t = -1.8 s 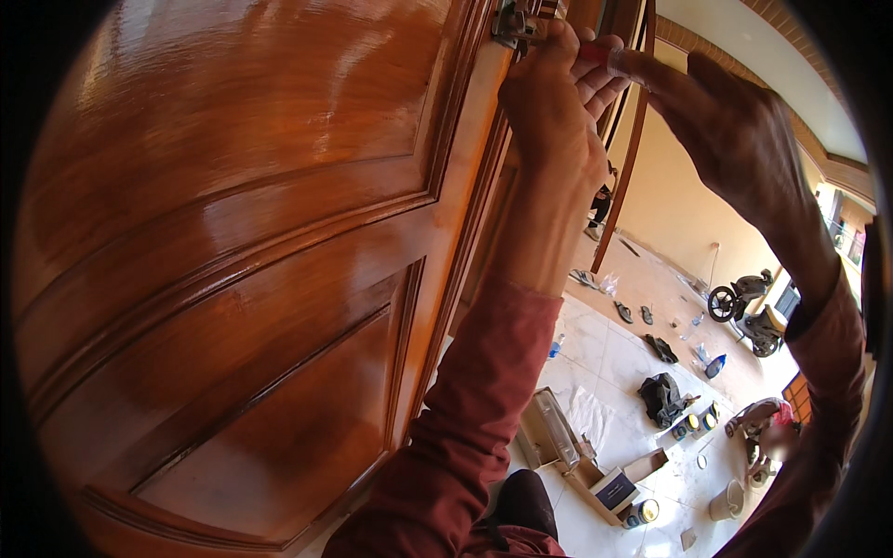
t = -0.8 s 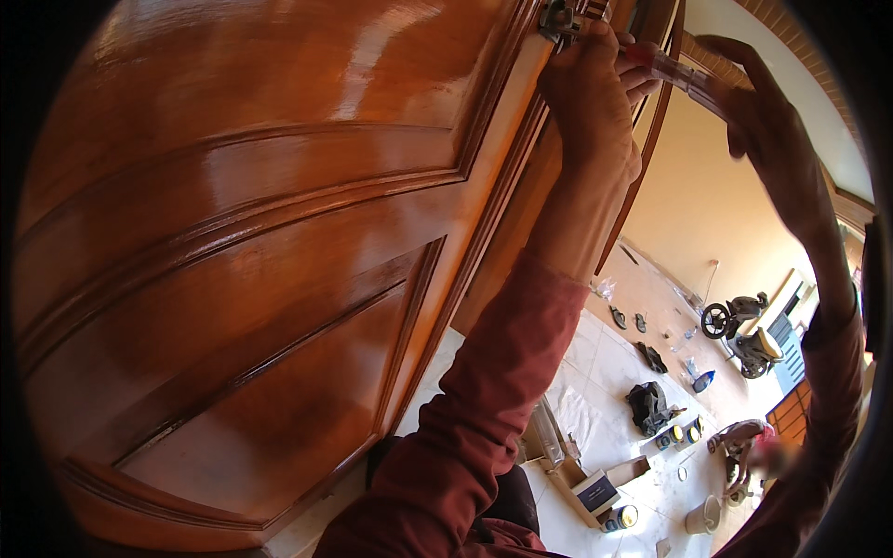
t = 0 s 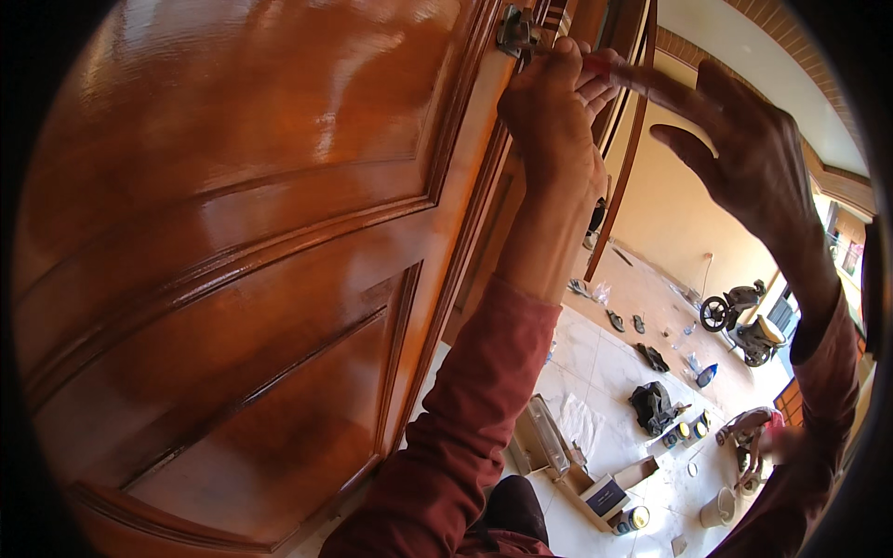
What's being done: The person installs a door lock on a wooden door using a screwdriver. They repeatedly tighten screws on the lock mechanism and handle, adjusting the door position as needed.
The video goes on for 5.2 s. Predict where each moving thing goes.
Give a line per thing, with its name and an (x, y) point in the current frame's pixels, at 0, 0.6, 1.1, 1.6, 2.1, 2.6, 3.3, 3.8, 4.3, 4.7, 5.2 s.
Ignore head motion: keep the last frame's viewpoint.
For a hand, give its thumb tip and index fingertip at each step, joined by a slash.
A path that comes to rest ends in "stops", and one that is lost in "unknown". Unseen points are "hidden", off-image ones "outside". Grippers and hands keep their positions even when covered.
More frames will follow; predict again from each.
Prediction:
screwdriver with red and clear handle: (603, 67) (606, 85) (606, 82) (598, 85) (599, 75) (597, 86) (602, 89) (598, 90) (597, 76) stops
glossy wooden door with long pull handle: (279, 243) (279, 243) (279, 243) (279, 243) (279, 243) (279, 243) (279, 243) (296, 227) (314, 213) (328, 206) (310, 209)
left hand: (571, 43)/(584, 46) (566, 54)/(585, 64) (567, 60)/(592, 68) (563, 64)/(597, 68) (561, 48)/(568, 39) (560, 59)/(586, 61) (554, 64)/(597, 72) (530, 77)/(545, 96) (539, 72)/(554, 79) (540, 69)/(560, 87) (565, 57)/(600, 54)
right hand: (673, 126)/(651, 64) (650, 114)/(636, 70) (666, 130)/(623, 84) (644, 115)/(628, 73) (671, 124)/(630, 85) (643, 130)/(624, 84) (653, 144)/(626, 102) (659, 140)/(607, 104) (673, 129)/(625, 86) (659, 83)/(633, 88) (640, 107)/(617, 57)

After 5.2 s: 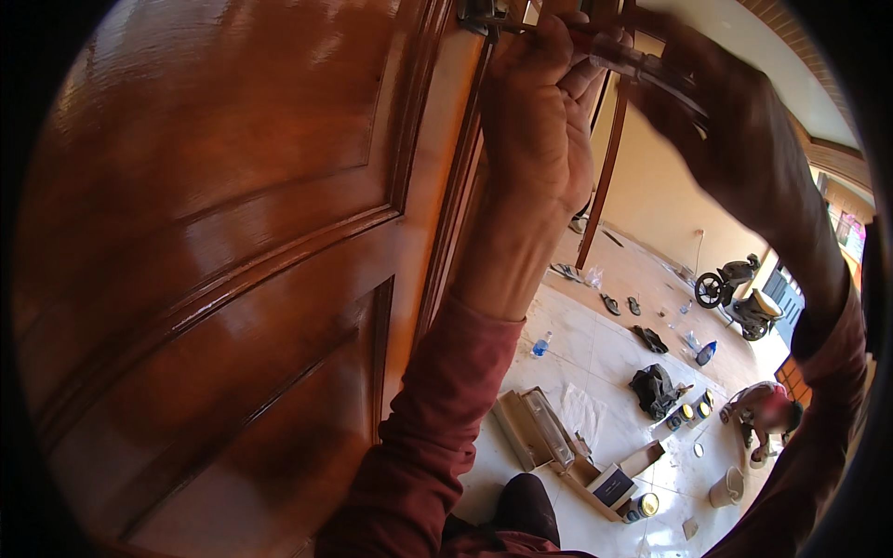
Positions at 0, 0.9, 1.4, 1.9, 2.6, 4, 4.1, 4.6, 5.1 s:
screwdriver with red and clear handle: (592, 43) (572, 56) (537, 58) (574, 373) (565, 453) (509, 436) (516, 439) (553, 453) (592, 346)
glossy wooden door with long pull handle: (258, 237) (258, 237) (258, 237) (304, 384) hidden hidden hidden hidden hidden
left hand: (545, 25)/(587, 20) (523, 31)/(557, 27) (491, 36)/(541, 30) (443, 390)/(433, 381) (448, 515)/(442, 497) (494, 440)/(497, 437) (495, 442)/(497, 437) (445, 420)/(443, 415) (504, 368)/(502, 368)
right hand: (641, 80)/(610, 22) (621, 86)/(595, 58) (613, 114)/(589, 89) (681, 248)/(658, 241) (564, 455)/(565, 457) (499, 437)/(500, 444) (505, 437)/(506, 444) (554, 451)/(548, 448) (601, 363)/(592, 355)

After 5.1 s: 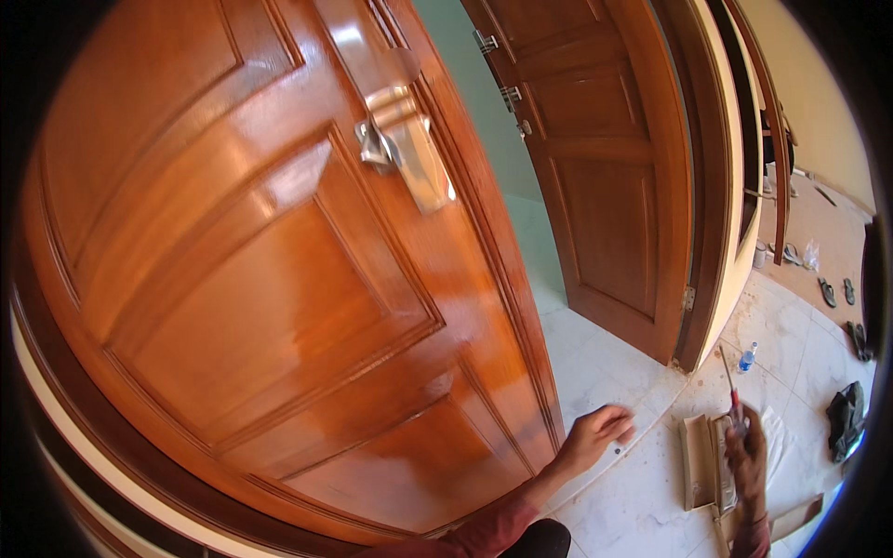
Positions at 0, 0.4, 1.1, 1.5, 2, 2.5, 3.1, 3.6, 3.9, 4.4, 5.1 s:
screwdriver with red and clear handle: (735, 400) (732, 374) (782, 250) (661, 277) (630, 242) (620, 262) (603, 295) (573, 238) (556, 212) (537, 181) (549, 179)
small black screw: hidden hidden (552, 113) (506, 149) (468, 179) (498, 189) (482, 219) (461, 187) (438, 163) hidden hidden
left hand: (628, 420)/(633, 417) (648, 263)/(667, 261) (530, 126)/(568, 136) (482, 193)/(506, 171) (441, 198)/(488, 196) (509, 223)/(507, 197) (457, 243)/(506, 225) (453, 218)/(470, 185) (445, 196)/(435, 161) (441, 171)/(426, 141) (425, 182)/(420, 146)
right hand: (734, 428)/(737, 410) (747, 431)/(753, 395) (820, 412)/(803, 300) (736, 372)/(683, 382) (700, 330)/(678, 297) (696, 334)/(661, 338) (660, 400)/(646, 356) (663, 292)/(621, 312) (644, 269)/(603, 290) (631, 252)/(581, 268) (622, 233)/(584, 263)

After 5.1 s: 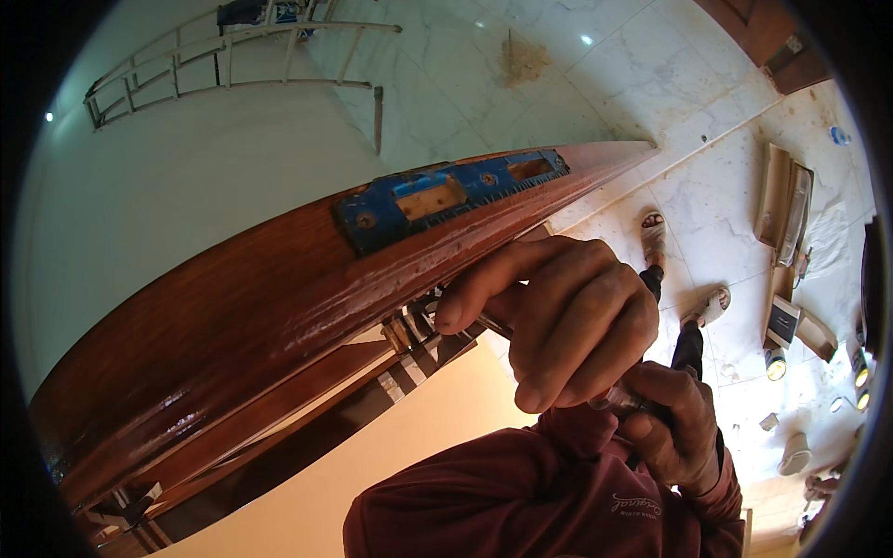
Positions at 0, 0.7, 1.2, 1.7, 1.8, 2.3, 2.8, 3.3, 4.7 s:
screwdriver with red and clear handle: (600, 398) (515, 325) (606, 376) (599, 356) (599, 356) (569, 362) (600, 361) (608, 366) (568, 380)
glossy wooden door with long pull handle: (300, 328) (300, 328) (300, 328) (306, 323) (303, 328) (291, 328) (276, 306) stops
small black screw: hidden (438, 279) (438, 279) (438, 279) (438, 279) (438, 279) (438, 279) (429, 281) (516, 254)
left hand: (469, 288)/(445, 313) (513, 341)/(525, 354) (525, 346)/(558, 317) (415, 324)/(393, 292) (408, 325)/(387, 305) (398, 314)/(388, 301) (491, 338)/(494, 267) (492, 324)/(469, 272) (533, 274)/(532, 241)
right hand: (635, 419)/(629, 369) (647, 414)/(615, 384) (632, 425)/(639, 377) (641, 412)/(637, 369) (640, 412)/(639, 364) (608, 419)/(611, 366) (637, 420)/(645, 359) (651, 422)/(663, 356) (613, 452)/(618, 402)

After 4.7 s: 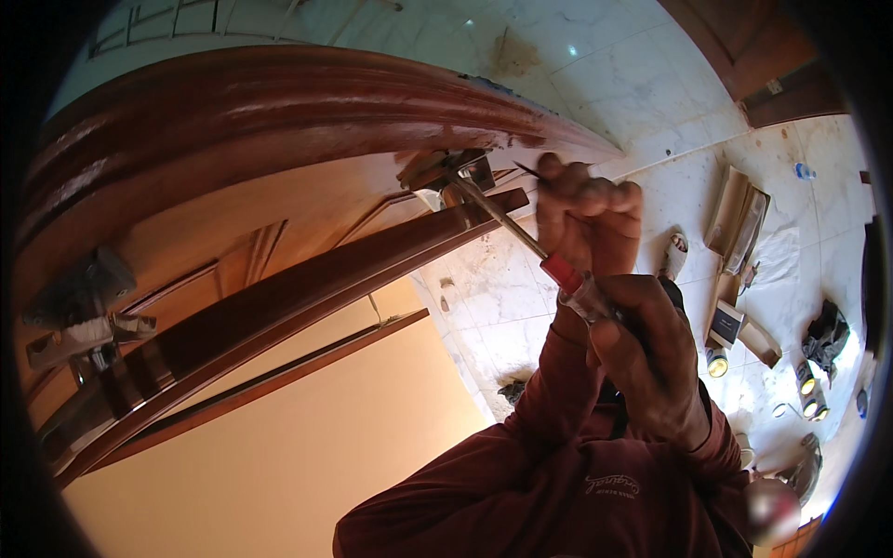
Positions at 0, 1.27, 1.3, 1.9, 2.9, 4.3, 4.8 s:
screwdriver with red and clear handle: (561, 272) (542, 276) (540, 277) (537, 272) (533, 265) (550, 264) (573, 304)
left hand: (532, 195)/(537, 167) (489, 258)/(522, 245) (496, 257)/(526, 247) (506, 237)/(530, 237) (491, 225)/(529, 219) (499, 226)/(530, 204) (500, 218)/(525, 216)
right hand: (602, 332)/(600, 293) (590, 320)/(553, 318) (583, 328)/(551, 319) (557, 329)/(560, 299) (552, 347)/(568, 312) (571, 329)/(603, 302) (483, 159)/(508, 151)

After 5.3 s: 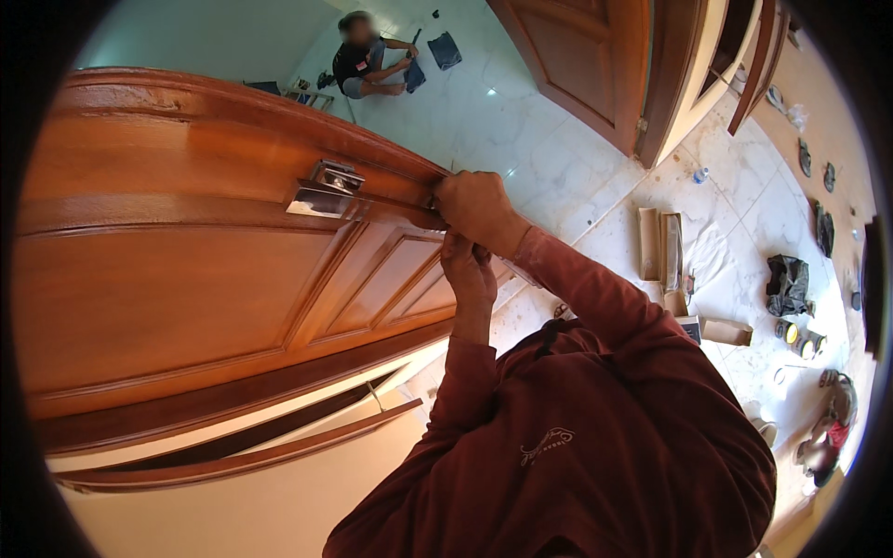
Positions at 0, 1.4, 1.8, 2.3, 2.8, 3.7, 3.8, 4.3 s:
screwdriver with red and clear handle: hidden (604, 268) (634, 314) (611, 343) (628, 326) (630, 324) (629, 325) (643, 341)
left hand: (465, 224)/(468, 222) (581, 279)/(594, 284) (593, 288)/(597, 290) (642, 253)/(644, 253) (650, 263)/(650, 259) (644, 259)/(643, 258) (647, 257)/(646, 255) (630, 293)/(632, 292)
right hand: (445, 199)/(453, 203) (596, 295)/(602, 280) (626, 325)/(627, 320) (608, 350)/(608, 346) (628, 333)/(626, 331) (629, 332)/(628, 328) (628, 333)/(627, 329) (642, 341)/(645, 342)

